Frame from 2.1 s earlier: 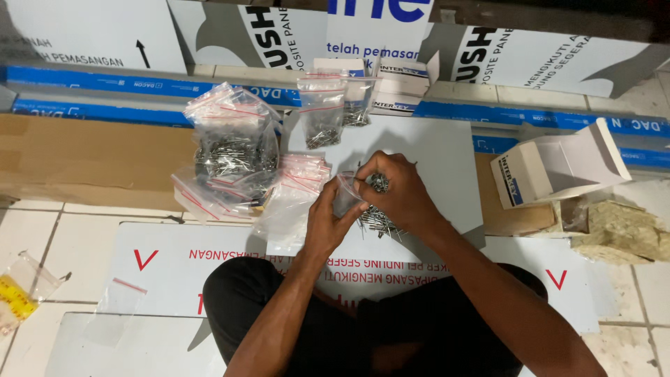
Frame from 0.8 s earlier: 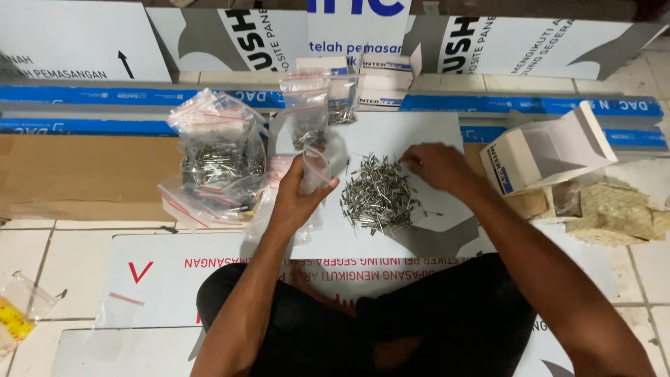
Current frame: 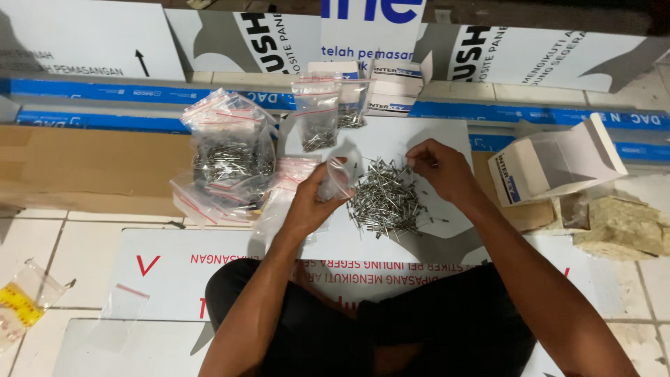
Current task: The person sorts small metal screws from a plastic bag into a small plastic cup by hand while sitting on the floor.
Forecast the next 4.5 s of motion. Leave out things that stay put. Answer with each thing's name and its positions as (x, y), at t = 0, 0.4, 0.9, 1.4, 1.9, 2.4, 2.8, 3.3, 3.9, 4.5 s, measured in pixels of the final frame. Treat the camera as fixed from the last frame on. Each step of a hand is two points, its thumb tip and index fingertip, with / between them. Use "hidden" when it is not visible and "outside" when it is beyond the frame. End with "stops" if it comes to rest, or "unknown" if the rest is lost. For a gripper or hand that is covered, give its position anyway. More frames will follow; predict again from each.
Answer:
small clear zip bag with red seal: (336, 180) (338, 181) (342, 182) (342, 185) (348, 189) (332, 178) (341, 184) (349, 189) (345, 187) (331, 179)
left hand: (357, 199)/(346, 160) (356, 196)/(346, 161) (362, 202)/(351, 162) (354, 197)/(343, 167) (368, 211)/(351, 168) (351, 191)/(328, 148) (365, 209)/(338, 160) (370, 209)/(340, 166) (366, 204)/(344, 159) (351, 194)/(329, 154)
right hand: (411, 160)/(410, 155) (407, 170)/(405, 166) (354, 168)/(350, 160) (355, 175)/(354, 174) (363, 181)/(349, 177) (383, 198)/(375, 184) (379, 196)/(380, 190) (395, 157)/(395, 154) (360, 183)/(354, 176) (376, 203)/(371, 191)

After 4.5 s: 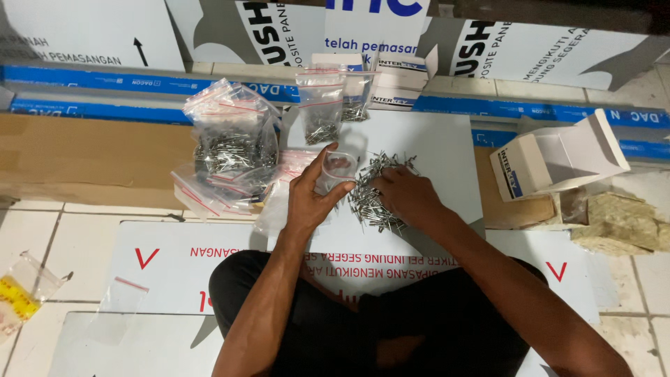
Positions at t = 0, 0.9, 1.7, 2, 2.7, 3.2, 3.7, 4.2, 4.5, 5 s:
small clear zip bag with red seal: (337, 171) (349, 180) (331, 186) (321, 170) (329, 168) (343, 171) (340, 173) (327, 160) (323, 159) (335, 165)
left hand: (356, 186)/(335, 146) (368, 197)/(349, 154) (353, 192)/(336, 154) (347, 177)/(326, 150) (353, 177)/(334, 146) (363, 184)/(348, 151) (362, 180)/(345, 151) (350, 168)/(330, 138) (346, 166)/(326, 136) (356, 178)/(338, 147)
right hand: (380, 197)/(374, 184) (360, 174)/(354, 166) (347, 182)/(331, 178) (373, 151)/(371, 154) (365, 172)/(363, 170) (357, 148)/(356, 141) (342, 160)/(339, 153) (353, 175)/(353, 167) (358, 177)/(357, 174) (379, 161)/(377, 151)

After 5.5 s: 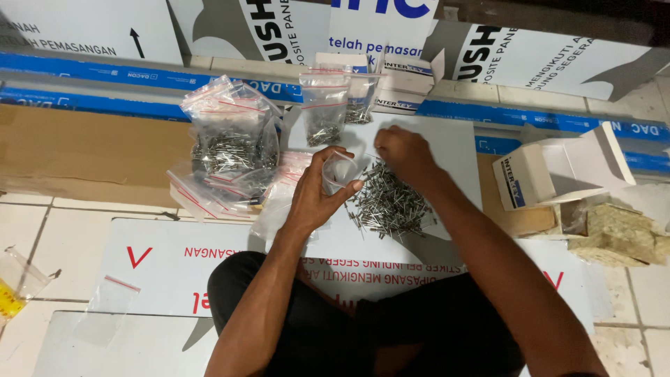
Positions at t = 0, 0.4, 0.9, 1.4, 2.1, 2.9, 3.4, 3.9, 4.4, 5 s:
small clear zip bag with red seal: (339, 173) (341, 175) (348, 174) (345, 173) (348, 174) stops
left hand: (362, 186)/(343, 151) (362, 189)/(343, 156) (366, 187)/(344, 158) (367, 186)/(345, 157) (371, 187)/(350, 156) (371, 196)/(351, 161) stops
right hand: (377, 149)/(377, 146) (370, 150)/(373, 153) (347, 151)/(339, 144) (407, 139)/(403, 132) (407, 181)/(405, 172) (364, 181)/(361, 170) (413, 205)/(405, 183) (412, 190)/(410, 182) (412, 200)/(406, 191) (404, 206)/(404, 196)

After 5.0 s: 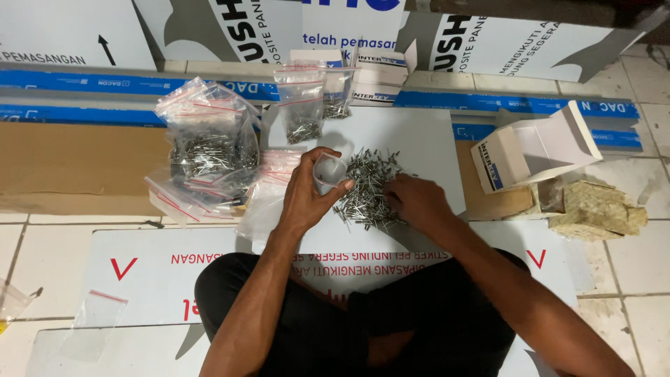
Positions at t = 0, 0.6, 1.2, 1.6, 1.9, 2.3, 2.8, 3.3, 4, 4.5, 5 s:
right hand: (386, 197)/(385, 187) (388, 162)/(383, 163) (373, 174)/(371, 168) (376, 206)/(371, 189) (389, 181)/(385, 173) (377, 193)/(374, 182) (378, 196)/(375, 182) (372, 191)/(371, 180) (379, 186)/(372, 172) (371, 209)/(363, 196) (380, 188)/(382, 177)

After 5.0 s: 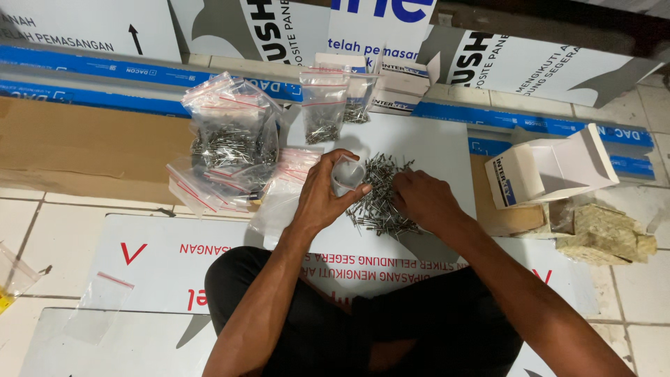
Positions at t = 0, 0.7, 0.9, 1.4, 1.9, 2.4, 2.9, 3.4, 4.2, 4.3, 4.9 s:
small clear zip bag with red seal: (348, 175) (347, 176) (350, 177) (343, 169) (330, 161) (329, 161) (329, 163) (341, 167) (337, 167) (337, 167) (345, 172)
left hand: (367, 191)/(348, 159) (370, 192)/(351, 159) (371, 193)/(352, 159) (366, 184)/(344, 150) (355, 172)/(331, 142) (354, 172)/(330, 145) (353, 175)/(331, 144) (363, 176)/(342, 147) (361, 177)/(339, 147) (361, 177)/(340, 148) (367, 187)/(348, 155)
right hand: (393, 193)/(396, 183) (400, 177)/(397, 169) (369, 164)/(370, 158) (366, 213)/(363, 207) (347, 199)/(350, 190) (357, 153)/(357, 153) (355, 137)/(353, 132) (356, 145)/(346, 138) (411, 173)/(413, 167) (411, 168)/(413, 165) (361, 154)/(361, 141)

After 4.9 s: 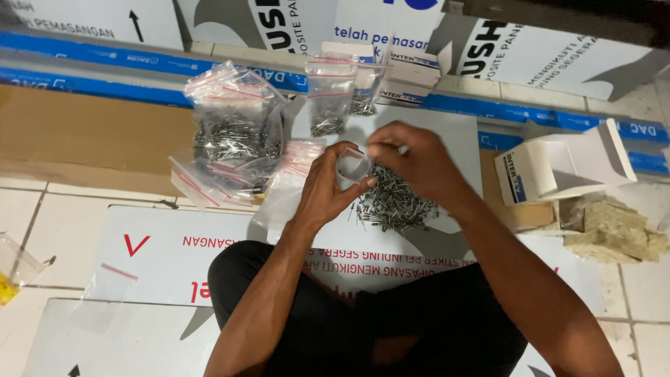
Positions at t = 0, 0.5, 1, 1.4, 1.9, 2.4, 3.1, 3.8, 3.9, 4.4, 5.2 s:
right hand: (369, 150)/(369, 136) (415, 160)/(409, 149) (422, 165)/(420, 158) (410, 157)/(407, 155) (361, 174)/(359, 164) (439, 144)/(436, 139) (424, 167)/(422, 160) (368, 169)/(365, 154) (396, 150)/(390, 145) (452, 221)/(454, 210) (447, 210)/(446, 203)

